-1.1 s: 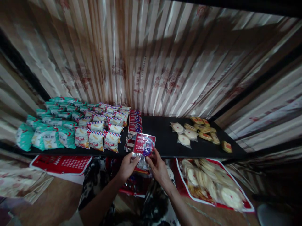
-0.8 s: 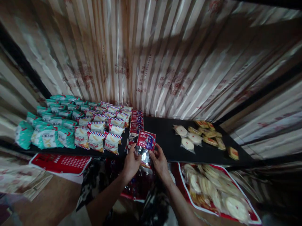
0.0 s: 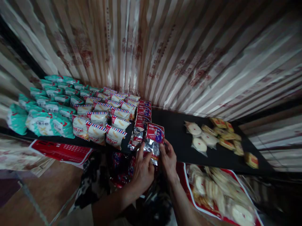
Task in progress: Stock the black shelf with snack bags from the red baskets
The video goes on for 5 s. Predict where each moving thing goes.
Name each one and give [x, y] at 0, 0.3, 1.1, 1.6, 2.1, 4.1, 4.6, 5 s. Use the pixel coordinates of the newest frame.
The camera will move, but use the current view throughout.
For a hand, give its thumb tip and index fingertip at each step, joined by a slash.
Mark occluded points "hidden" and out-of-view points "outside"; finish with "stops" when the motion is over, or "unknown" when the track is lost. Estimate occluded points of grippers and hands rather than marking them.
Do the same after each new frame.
red and silver snack pouch: [153, 142] [143, 134] [167, 141] [156, 132] [143, 120] stops
red and silver snack pouch: hidden hidden hidden hidden hidden hidden [130, 172] [143, 171]
left hand: [148, 162]/[153, 152] [139, 150]/[143, 143] [147, 142]/[149, 134] [146, 151]/[147, 143] [144, 151]/[147, 142] [129, 170]/[129, 167] [122, 165]/[123, 161] [139, 179]/[139, 177]
right hand: [161, 144]/[162, 139] [151, 137]/[153, 132] [176, 144]/[179, 140] [165, 134]/[167, 129] [150, 122]/[150, 117] [134, 175]/[131, 176] [137, 172]/[135, 176] [156, 169]/[152, 169]

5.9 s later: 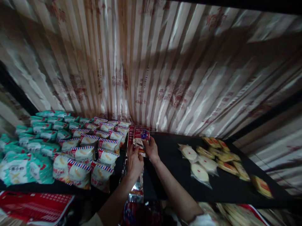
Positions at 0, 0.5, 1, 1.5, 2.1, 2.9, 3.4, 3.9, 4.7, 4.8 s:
red and silver snack pouch: [140, 141] [134, 134] [134, 134] [133, 133] [134, 135] stops
red and silver snack pouch: hidden hidden hidden hidden hidden hidden hidden outside [146, 203] [148, 195]
left hand: [138, 154]/[140, 146] [135, 147]/[134, 140] [136, 148]/[136, 140] [133, 146]/[134, 139] [140, 161]/[141, 150] [122, 216]/[123, 211] [127, 210]/[124, 210] outside [126, 225]/[123, 205] [131, 217]/[128, 199]
right hand: [145, 140]/[146, 136] [140, 135]/[140, 131] [140, 135]/[141, 131] [135, 132]/[134, 130] [142, 147]/[140, 144] outside/[125, 220] outside/[128, 213] outside [148, 213]/[146, 201] [150, 200]/[149, 190]

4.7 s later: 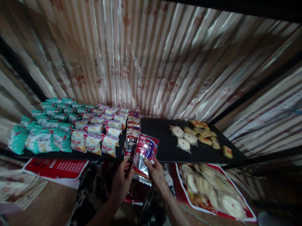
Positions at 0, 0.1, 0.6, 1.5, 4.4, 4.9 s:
red and silver snack pouch: [144, 157] [145, 154] [139, 126] [134, 122] stops
red and silver snack pouch: hidden hidden hidden hidden [121, 173] [124, 189]
left hand: [131, 168]/[128, 160] [134, 165]/[131, 158] [134, 139]/[135, 132] [130, 135]/[129, 130] unknown
right hand: [145, 159]/[144, 157] [147, 154]/[147, 151] [144, 124]/[147, 121] [139, 124]/[138, 120] [121, 179]/[120, 168] [126, 184]/[120, 179]

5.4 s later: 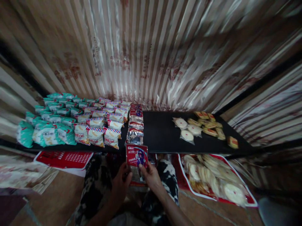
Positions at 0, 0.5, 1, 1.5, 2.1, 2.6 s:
red and silver snack pouch: [136, 163] [145, 139] [138, 123] [137, 123] [137, 121] [135, 121]
left hand: [130, 172]/[127, 163] [139, 146]/[135, 137] [135, 130]/[135, 123] [135, 129]/[135, 123] [134, 129]/[135, 123] [133, 130]/[132, 124]
right hand: [140, 163]/[138, 159] [149, 138]/[147, 140] [146, 122]/[146, 118] [143, 123]/[142, 119] [138, 120]/[138, 117] [135, 121]/[136, 116]

